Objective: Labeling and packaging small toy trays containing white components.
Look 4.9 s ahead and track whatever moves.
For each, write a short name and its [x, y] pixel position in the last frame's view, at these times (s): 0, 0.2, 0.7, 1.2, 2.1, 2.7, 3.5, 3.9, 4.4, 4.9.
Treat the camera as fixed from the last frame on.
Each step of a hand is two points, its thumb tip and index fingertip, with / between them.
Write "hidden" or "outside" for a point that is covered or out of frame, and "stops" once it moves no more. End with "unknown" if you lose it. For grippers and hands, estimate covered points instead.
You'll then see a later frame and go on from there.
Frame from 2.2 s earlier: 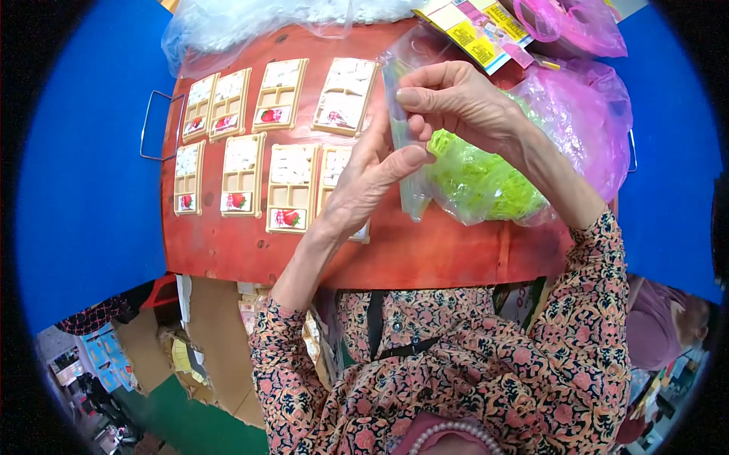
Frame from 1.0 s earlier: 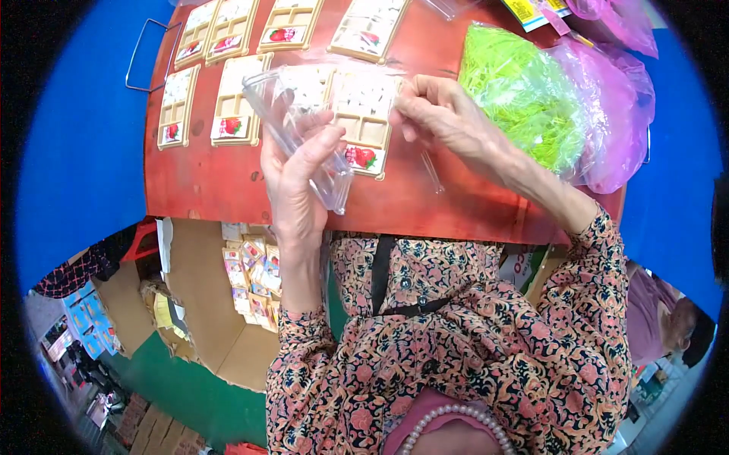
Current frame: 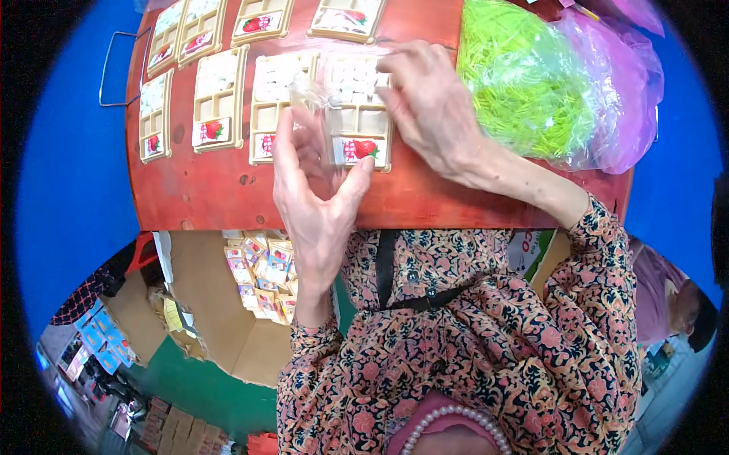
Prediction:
stack of clear plastic lids: [313, 136] [306, 142] [199, 186] [182, 174] [167, 201] stops
clear plastic lid: [359, 108] [355, 105] [359, 108] [347, 107] [318, 121] [312, 122] [343, 90] stops
beige toy tray with white pieces and strawberry label: [359, 111] [359, 111] [361, 114] [351, 111] [329, 121] [317, 125] [343, 90] stops
left hand: [366, 158]/[292, 113] [359, 163]/[283, 118] [247, 184]/[180, 187] [213, 169]/[171, 186] [256, 186]/[209, 175] [190, 200]/[161, 207] unknown
right hand: [384, 96]/[388, 72] [362, 120]/[357, 72] [372, 104]/[371, 36] [370, 81]/[371, 52] [357, 95]/[330, 66] [345, 104]/[315, 75] outside outside outside outside

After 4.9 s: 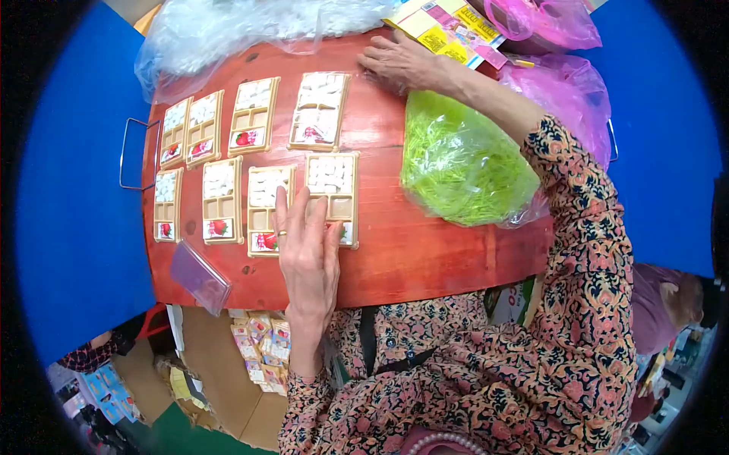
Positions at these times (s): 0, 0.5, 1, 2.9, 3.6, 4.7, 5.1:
clear plastic lid: hidden hidden hidden [268, 218] [257, 114] stops
clear plastic lid: [385, 66] [402, 69] [309, 60] [334, 178] [381, 96] [362, 119] [312, 163]
left hand: [334, 226]/[324, 203] [342, 217]/[337, 194] [343, 194]/[289, 154] [236, 241]/[256, 184] [272, 114]/[218, 97] [295, 93]/[336, 72] [257, 142]/[304, 112]
right hand: [394, 74]/[364, 56] [418, 56]/[388, 35] [339, 80]/[342, 66] [315, 146]/[327, 159] [408, 91]/[412, 114] [382, 96]/[382, 120] [329, 185]/[335, 164]

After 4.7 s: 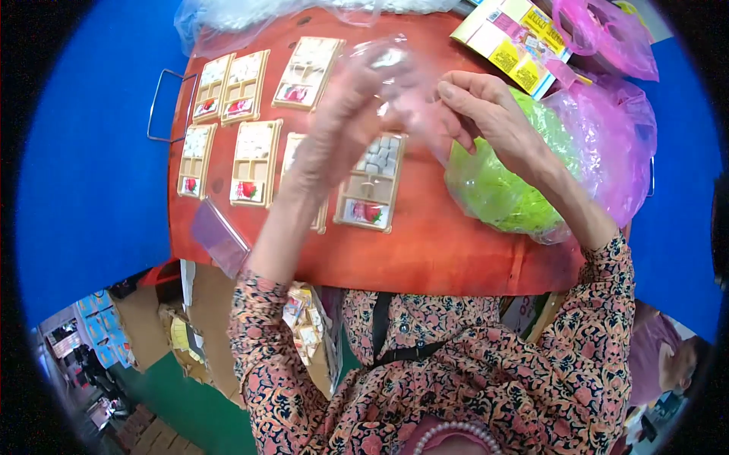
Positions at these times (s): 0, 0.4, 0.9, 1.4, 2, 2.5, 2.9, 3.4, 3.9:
clear plastic lid: hidden hidden [323, 145] [307, 153] [242, 85] [246, 84] [257, 75] stops
clear plastic lid: [416, 102] [357, 140] [358, 183] [346, 189] [351, 107] [365, 107] [370, 101] [262, 59] [208, 95]
left hand: [354, 65]/[394, 49] [305, 111]/[355, 85] [260, 150]/[353, 99] [278, 141]/[338, 105] [264, 72]/[218, 74] [277, 72]/[222, 76] [282, 58]/[242, 59] [191, 83]/[193, 88] [199, 82]/[201, 87]
right hand: [441, 83]/[436, 108] [376, 168]/[384, 146] [347, 201]/[360, 201] [341, 194]/[364, 197] [354, 106]/[361, 125] [374, 109]/[383, 124] [379, 104]/[391, 121] [267, 51]/[264, 65] [210, 92]/[216, 97]

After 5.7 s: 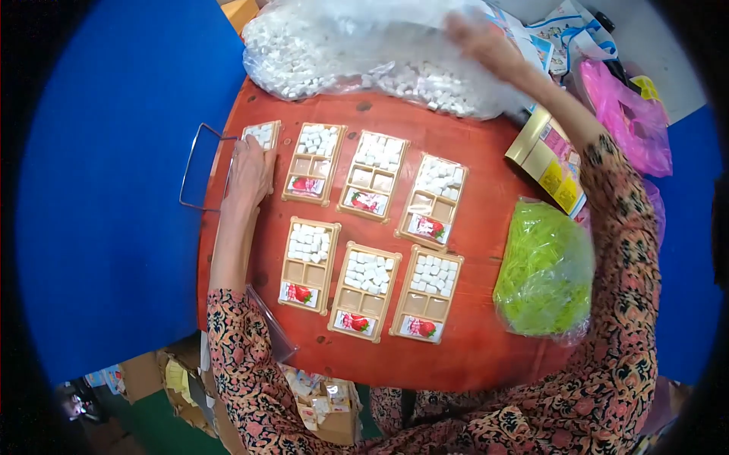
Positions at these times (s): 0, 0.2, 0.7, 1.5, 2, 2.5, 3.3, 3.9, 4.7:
stack of clear plastic lids: [271, 324] [271, 324] [271, 324] [271, 324] [271, 324] [262, 327] [273, 331] [272, 359] [299, 354]
clear plastic lid: [257, 154] [254, 159] [248, 158] [266, 152] [259, 169] [249, 193] hidden hidden hidden
left hand: [267, 150]/[251, 145] [268, 158]/[250, 150] [259, 154]/[237, 141] [279, 155]/[259, 129] [188, 283]/[186, 277] [263, 352]/[259, 346] [271, 355]/[270, 342] [274, 394]/[280, 326] [295, 395]/[313, 323]
right hand: [462, 51]/[448, 38] [498, 55]/[497, 51] [386, 83]/[371, 74] [344, 141]/[332, 135] [305, 247]/[291, 245] [302, 352]/[280, 338] [302, 324]/[305, 327] [323, 387]/[320, 371] [345, 384]/[346, 383]

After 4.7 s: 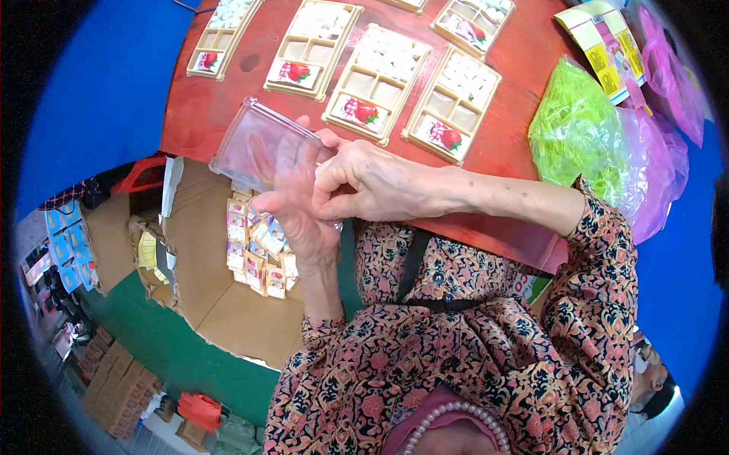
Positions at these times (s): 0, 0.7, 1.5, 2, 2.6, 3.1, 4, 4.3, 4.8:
stack of clear plastic lids: [273, 157] [264, 148] [293, 15] [280, 21] [268, 41] [301, 48] [327, 60] [334, 108] [324, 129]
clear plastic lid: hidden [295, 121] [359, 49] [349, 35] [359, 76] [382, 87] [395, 62] stops
left hand: [251, 209]/[304, 121] [308, 150]/[270, 109] [296, 42]/[266, 31] [287, 48]/[249, 32] [290, 64]/[245, 49] [305, 72]/[269, 55] [363, 101]/[323, 57] [386, 142]/[368, 107] [339, 191]/[333, 155]
right hand: [330, 215]/[331, 214] [329, 171]/[329, 173] [320, 52]/[326, 66] [371, 14]/[362, 26] [309, 75]/[316, 96] [403, 113]/[405, 107] [336, 74]/[331, 61] [334, 70]/[327, 81] [315, 143]/[313, 157]

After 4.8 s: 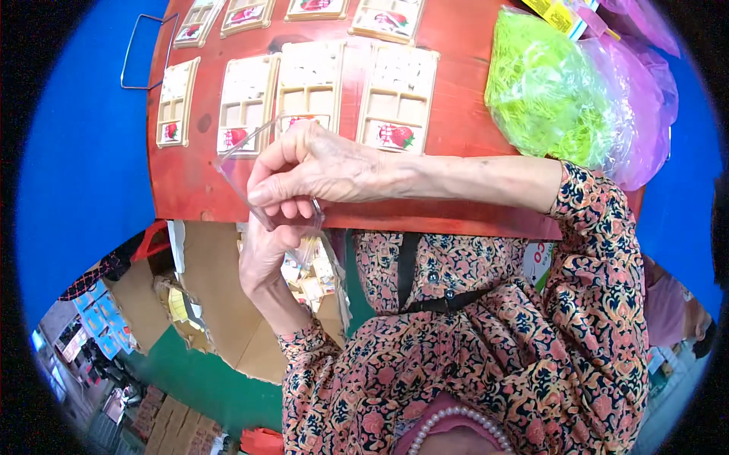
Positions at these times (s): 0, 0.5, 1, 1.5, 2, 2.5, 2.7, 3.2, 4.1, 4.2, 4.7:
stack of clear plastic lids: [268, 176] [250, 179] [310, 78] [327, 89] [331, 88] [302, 172] [287, 172] [270, 194] [162, 98] [163, 96] [174, 93]
clear plastic lid: [400, 100] [400, 100] [400, 100] [406, 111] [408, 105] [378, 103] stops
clear plastic lid: hidden [314, 97] [354, 60] [396, 97] [402, 100] [374, 101] stops
clear plastic lid: hidden hidden hidden hidden hidden hidden hidden [203, 140] [185, 101] stops
beige toy tray with white pieces and strawberry label: [400, 100] [400, 100] [400, 100] [406, 111] [408, 107] [372, 94] stops
left hand: [288, 236]/[290, 194] [293, 177]/[254, 144] [332, 106]/[277, 68] [343, 125]/[306, 92] [350, 127]/[310, 97] [375, 195]/[335, 117] [332, 223]/[331, 138] [215, 183]/[255, 117] [177, 104]/[149, 100] [180, 101]/[156, 98] [189, 101]/[165, 90]
right hand: [253, 200]/[260, 211] [298, 116]/[306, 131] [354, 64]/[364, 80] [402, 147]/[400, 84] [412, 153]/[409, 94] [297, 158]/[292, 161] [272, 166]/[273, 168] [219, 160]/[233, 165] [192, 80]/[208, 69] [192, 80]/[208, 61] [201, 90]/[202, 79]

